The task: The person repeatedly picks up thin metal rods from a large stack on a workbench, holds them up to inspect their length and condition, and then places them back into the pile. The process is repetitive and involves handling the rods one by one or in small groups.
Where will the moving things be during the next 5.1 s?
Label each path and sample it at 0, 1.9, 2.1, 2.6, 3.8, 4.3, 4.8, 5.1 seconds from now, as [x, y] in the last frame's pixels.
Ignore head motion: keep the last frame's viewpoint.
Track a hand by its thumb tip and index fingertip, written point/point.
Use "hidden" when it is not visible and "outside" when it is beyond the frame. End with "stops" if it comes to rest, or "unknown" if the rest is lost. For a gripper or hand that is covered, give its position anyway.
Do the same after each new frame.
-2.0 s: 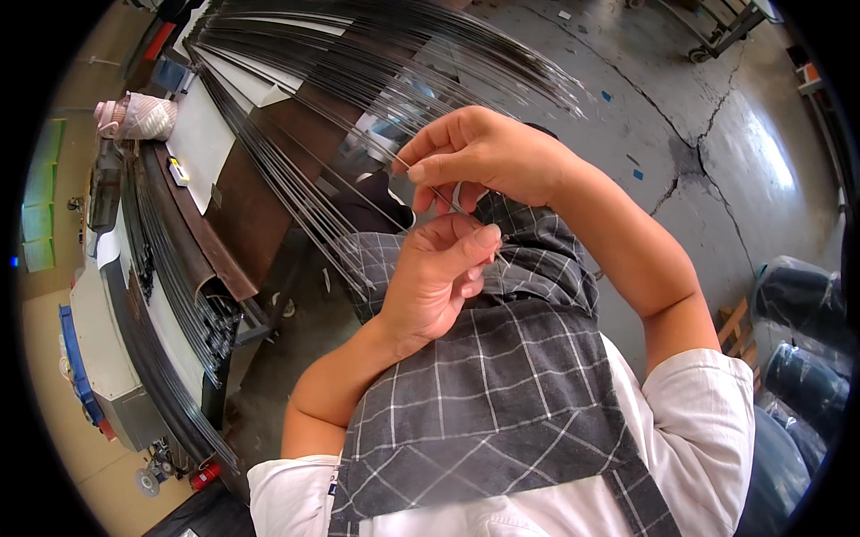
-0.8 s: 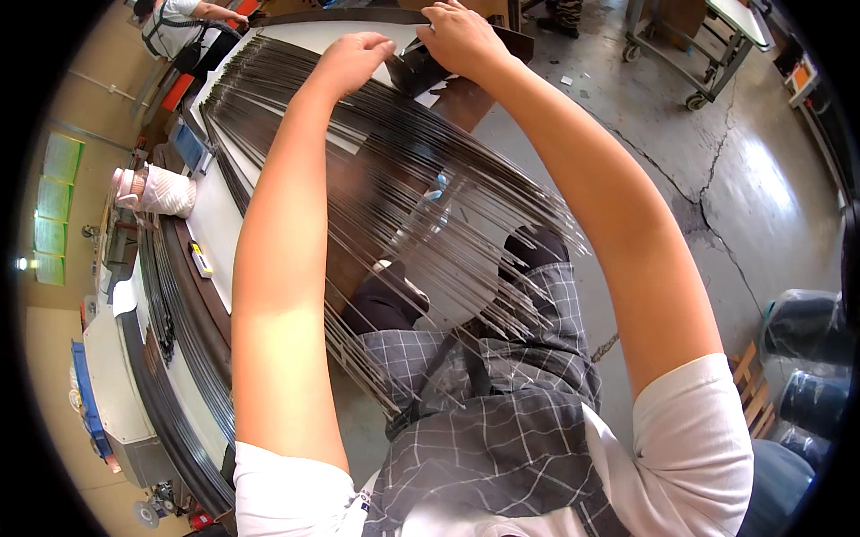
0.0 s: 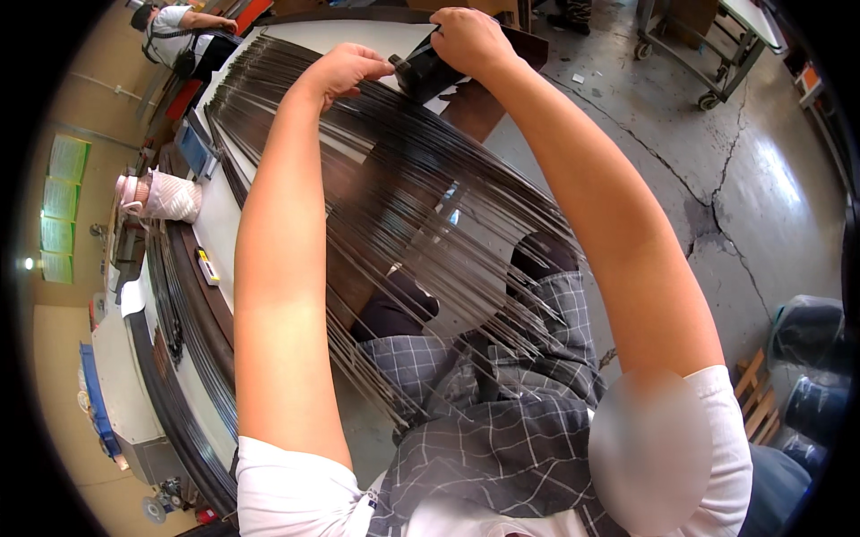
small piece of clear tape: [398, 63] [385, 297] [386, 294] [389, 293] [388, 298] stops
left hand: [394, 67]/[386, 70] [426, 333]/[433, 333] [426, 332]/[435, 333] [425, 324]/[433, 322] [425, 316]/[434, 316] [402, 322]/[423, 332] [421, 334]/[426, 330] [420, 334]/[426, 329]
right hand: [440, 29]/[441, 27] [399, 294]/[407, 288] [395, 296]/[404, 290] [394, 295]/[400, 288] [386, 293]/[395, 289] [384, 296]/[397, 289] [382, 293]/[393, 297] [385, 296]/[389, 298]

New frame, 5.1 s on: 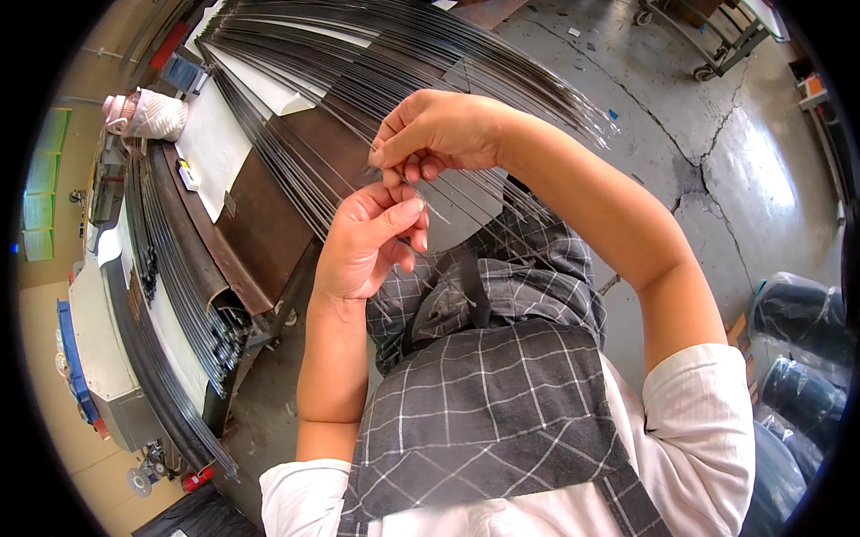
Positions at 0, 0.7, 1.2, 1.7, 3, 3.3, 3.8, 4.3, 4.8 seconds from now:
thin metal rod: [331, 121] [335, 130] [334, 128] [336, 167] [353, 151] [370, 159] [390, 142] [405, 134] [400, 130]
large fanned bundle of thin metal rods: [370, 54] [370, 54] [370, 54] [370, 54] [370, 54] [370, 54] [370, 54] [399, 71] [402, 83]
left hand: [410, 200]/[416, 200] [422, 179]/[422, 182] [414, 172]/[430, 188] [359, 345]/[386, 354] [429, 206]/[442, 201] [429, 174]/[452, 159] [434, 118]/[461, 127] [450, 131]/[458, 141] [468, 125]/[468, 129]
right hand: [374, 158]/[377, 168] [373, 158]/[362, 163] [374, 155]/[364, 161] [505, 146]/[503, 130] [523, 253]/[515, 255] [599, 223]/[558, 231] [616, 208]/[562, 227] [603, 223]/[580, 243] [602, 227]/[583, 248]

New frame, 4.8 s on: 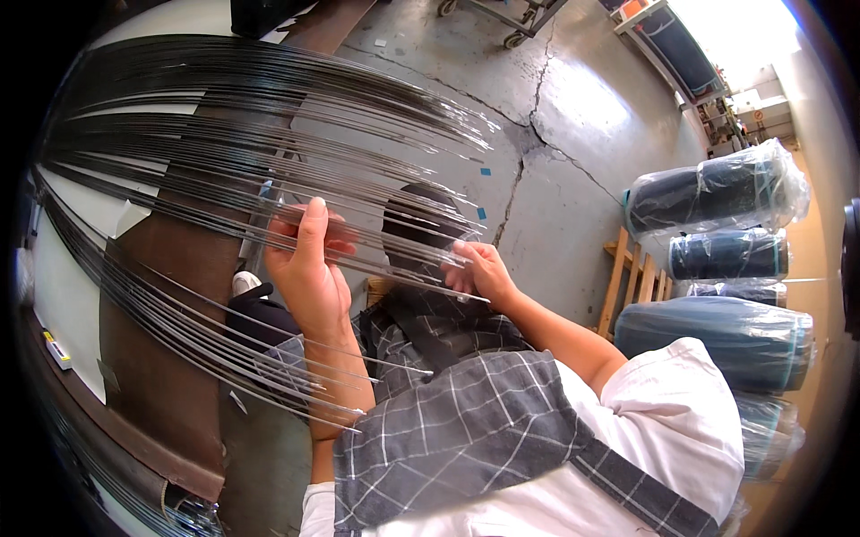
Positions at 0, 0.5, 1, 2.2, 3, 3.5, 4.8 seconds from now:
large fanned bundle of thin metal rods: [228, 175] [233, 173] [238, 179] [226, 178] [235, 179] [221, 192] [216, 183]
left hand: [312, 208]/[313, 210] [315, 242]/[315, 207] [311, 256]/[313, 203] [272, 273]/[322, 186] [266, 287]/[320, 197] [258, 279]/[316, 194] [221, 304]/[302, 169]
right hand: [458, 241]/[446, 266] [462, 243]/[453, 269] [463, 247]/[455, 271] [465, 253]/[456, 276] [467, 256]/[456, 278] [467, 260]/[457, 282] [463, 269]/[452, 292]

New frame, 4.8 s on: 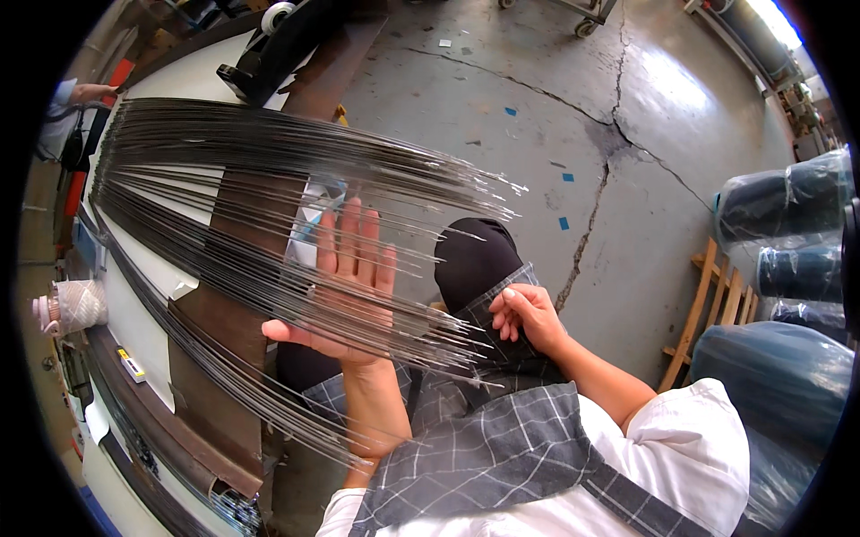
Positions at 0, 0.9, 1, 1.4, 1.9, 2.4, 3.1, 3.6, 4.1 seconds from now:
large fanned bundle of thin metal rods: [262, 228] [255, 230] [252, 242] [255, 252] [258, 264] [261, 265] [250, 266] [252, 262] [257, 260]
left hand: [265, 330]/[333, 213] [274, 253]/[337, 181] [278, 269]/[333, 196] unknown
right hand: [507, 290]/[496, 311] [503, 293]/[492, 313] [503, 292]/[492, 312] [506, 281]/[491, 302] [495, 278]/[472, 306] [476, 296]/[469, 318] [471, 309]/[465, 328] [490, 262]/[478, 280] [492, 267]/[475, 287]

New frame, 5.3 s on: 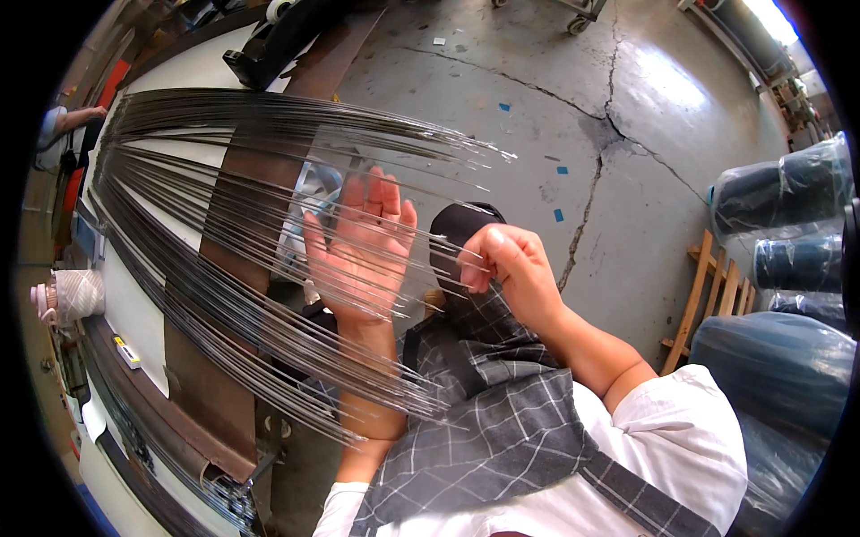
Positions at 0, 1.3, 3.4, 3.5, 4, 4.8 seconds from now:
large fanned bundle of thin metal rods: [255, 228] [252, 242] [228, 236] [233, 233] [233, 231] [238, 238]
small bunch of thin metal rods: [282, 107] [284, 113] [262, 112] [268, 101] [278, 106] [278, 106]
left hand: [305, 216]/[361, 171] [283, 246]/[339, 183] [284, 238]/[315, 188] [284, 243]/[314, 192] [290, 260]/[311, 217] [305, 256]/[311, 228]
right hand: [488, 233]/[469, 259] [525, 144]/[464, 156] [400, 126]/[401, 137] [414, 94]/[406, 115] [419, 227]/[395, 247] [448, 208]/[406, 252]

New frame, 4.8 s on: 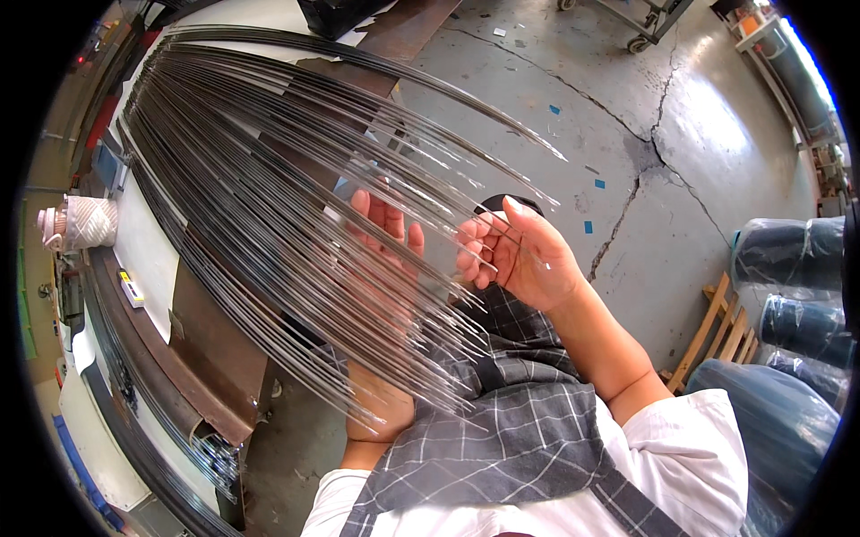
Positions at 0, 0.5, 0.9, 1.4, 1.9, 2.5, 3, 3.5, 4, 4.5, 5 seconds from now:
left hand: [348, 219]/[359, 191] [336, 240]/[344, 208] [338, 335]/[353, 303] [350, 389]/[372, 361] [352, 395]/[383, 362] [323, 204]/[373, 165] [327, 211]/[372, 164] [328, 196]/[368, 167] [344, 188]/[374, 165] [337, 199]/[368, 163] [339, 194]/[375, 153]
right hand: [514, 195]/[461, 233] [507, 197]/[464, 231] [492, 215]/[477, 228] [501, 211]/[486, 228] [531, 200]/[515, 234] [520, 225]/[515, 245] [522, 221]/[518, 238] [530, 214]/[516, 240] [528, 217]/[516, 244] [521, 216]/[513, 244] [534, 201]/[521, 234]

